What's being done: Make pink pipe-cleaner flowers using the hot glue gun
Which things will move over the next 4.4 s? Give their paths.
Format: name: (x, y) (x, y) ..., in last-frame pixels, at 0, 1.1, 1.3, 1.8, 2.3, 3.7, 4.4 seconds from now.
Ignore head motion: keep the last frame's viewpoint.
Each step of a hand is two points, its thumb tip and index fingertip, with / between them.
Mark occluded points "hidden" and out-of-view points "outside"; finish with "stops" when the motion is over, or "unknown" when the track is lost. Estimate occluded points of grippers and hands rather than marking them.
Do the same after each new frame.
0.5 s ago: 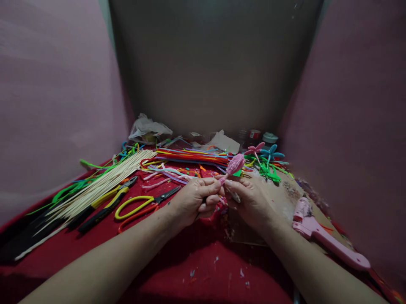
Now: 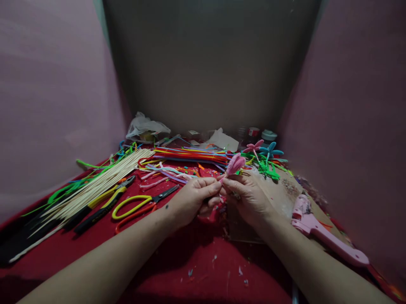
pink pipe-cleaner flower on a stem: (232, 170) (232, 169) (231, 170) (236, 164) (221, 178) (216, 191) (215, 193)
left hand: (223, 184)/(221, 197) (220, 183)/(220, 191) (219, 185)/(220, 193) (218, 175)/(217, 180) (220, 168)/(222, 170) (221, 170)/(225, 176) (219, 171)/(225, 174)
right hand: (224, 181)/(226, 186) (223, 182)/(224, 187) (223, 182)/(224, 190) (227, 178)/(226, 185) (218, 193)/(223, 200) (216, 216)/(214, 221) (212, 215)/(220, 221)

